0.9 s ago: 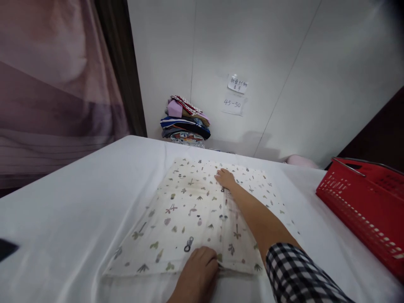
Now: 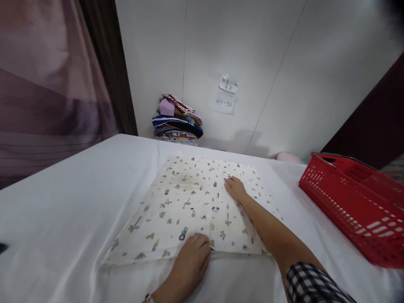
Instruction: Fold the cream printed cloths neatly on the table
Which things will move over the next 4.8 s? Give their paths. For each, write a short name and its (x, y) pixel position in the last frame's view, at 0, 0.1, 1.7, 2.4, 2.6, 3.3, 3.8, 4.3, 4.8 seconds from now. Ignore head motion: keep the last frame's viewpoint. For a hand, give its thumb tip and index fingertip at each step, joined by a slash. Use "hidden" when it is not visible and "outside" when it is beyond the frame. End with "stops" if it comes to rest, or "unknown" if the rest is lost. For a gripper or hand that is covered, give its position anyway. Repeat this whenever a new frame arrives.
cream printed cloth: (202, 199) (201, 199) (197, 203) (201, 200) (201, 201) (201, 200) (204, 195) (209, 201) (214, 205)
right hand: (226, 184)/(224, 181) (225, 182)/(224, 178) (242, 172)/(242, 171) (192, 181)/(192, 174) (182, 179)/(184, 173) (173, 169)/(176, 166) (212, 214)/(210, 202) (261, 249)/(252, 237) (232, 250)/(223, 246)

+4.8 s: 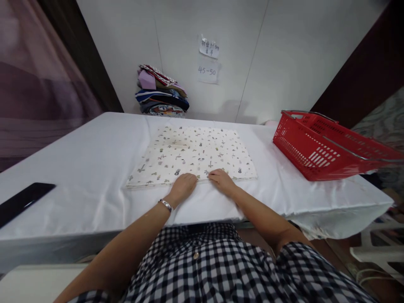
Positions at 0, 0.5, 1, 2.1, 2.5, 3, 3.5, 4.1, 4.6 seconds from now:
left hand: (196, 181)/(196, 183) (195, 181)/(197, 182) (197, 182)/(200, 181) (209, 177)/(214, 176) (210, 177)/(213, 176) (211, 177)/(212, 179) (213, 179)/(214, 180) stops
right hand: (209, 179)/(204, 179) (210, 178)/(204, 178) (212, 178)/(206, 179) (225, 177)/(222, 177) (224, 177)/(220, 176) (223, 177)/(219, 177) (222, 178)/(219, 179) (235, 178)/(232, 176) (261, 176)/(258, 173)

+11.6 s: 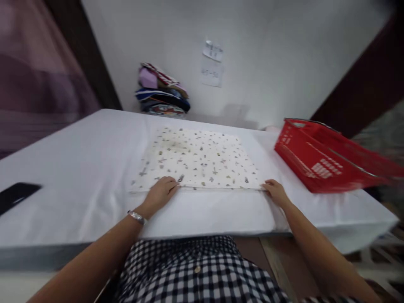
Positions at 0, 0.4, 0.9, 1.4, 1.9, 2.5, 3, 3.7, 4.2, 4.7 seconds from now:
left hand: (178, 187)/(180, 188) (135, 192)/(139, 189) (130, 195)/(138, 189) (143, 188)/(147, 189) (139, 192)/(145, 191) (155, 191)/(159, 189) (154, 194)/(157, 193) (154, 192)/(156, 195) (129, 195)/(136, 189) (129, 194)/(135, 191)
right hand: (262, 184)/(263, 183) (263, 185)/(264, 181) (262, 185)/(263, 179) (213, 188)/(207, 185) (171, 189)/(166, 190) (171, 187)/(167, 189) (170, 188)/(167, 189) (170, 189)/(167, 192) (170, 189)/(167, 193) (167, 190)/(166, 192)

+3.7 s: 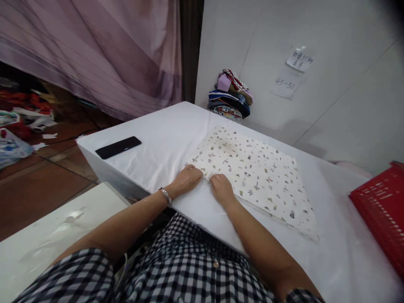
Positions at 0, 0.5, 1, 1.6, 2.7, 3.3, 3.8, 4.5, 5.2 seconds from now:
left hand: (201, 177)/(201, 180) (184, 171)/(189, 168) (184, 170)/(188, 169) (184, 171)/(187, 167) (192, 174)/(195, 172) (201, 177)/(204, 174) (225, 184)/(224, 186) (224, 184)/(229, 186) (227, 186)/(228, 188)
right hand: (213, 181)/(209, 182) (213, 181)/(209, 183) (210, 181)/(208, 182) (201, 176)/(198, 175) (204, 177)/(200, 175) (255, 202)/(250, 198) (253, 198)/(247, 193) (251, 199)/(244, 198) (249, 196)/(244, 197)

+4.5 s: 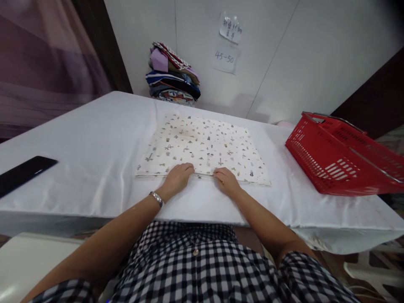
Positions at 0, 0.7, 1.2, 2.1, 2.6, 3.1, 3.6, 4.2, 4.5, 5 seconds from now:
left hand: (188, 173)/(194, 174) (192, 174)/(195, 175) (191, 175)/(194, 175) (193, 176)/(195, 176) (193, 176)/(193, 178) (192, 178)/(193, 176) (164, 176)/(169, 174) (171, 175)/(174, 174) (167, 172)/(171, 171) (175, 177)/(178, 176)
right hand: (217, 177)/(211, 178) (215, 175)/(211, 177) (210, 180)/(207, 174) (205, 176)/(203, 178) (202, 177)/(202, 178) (199, 176)/(198, 179) (198, 177)/(196, 179) stops

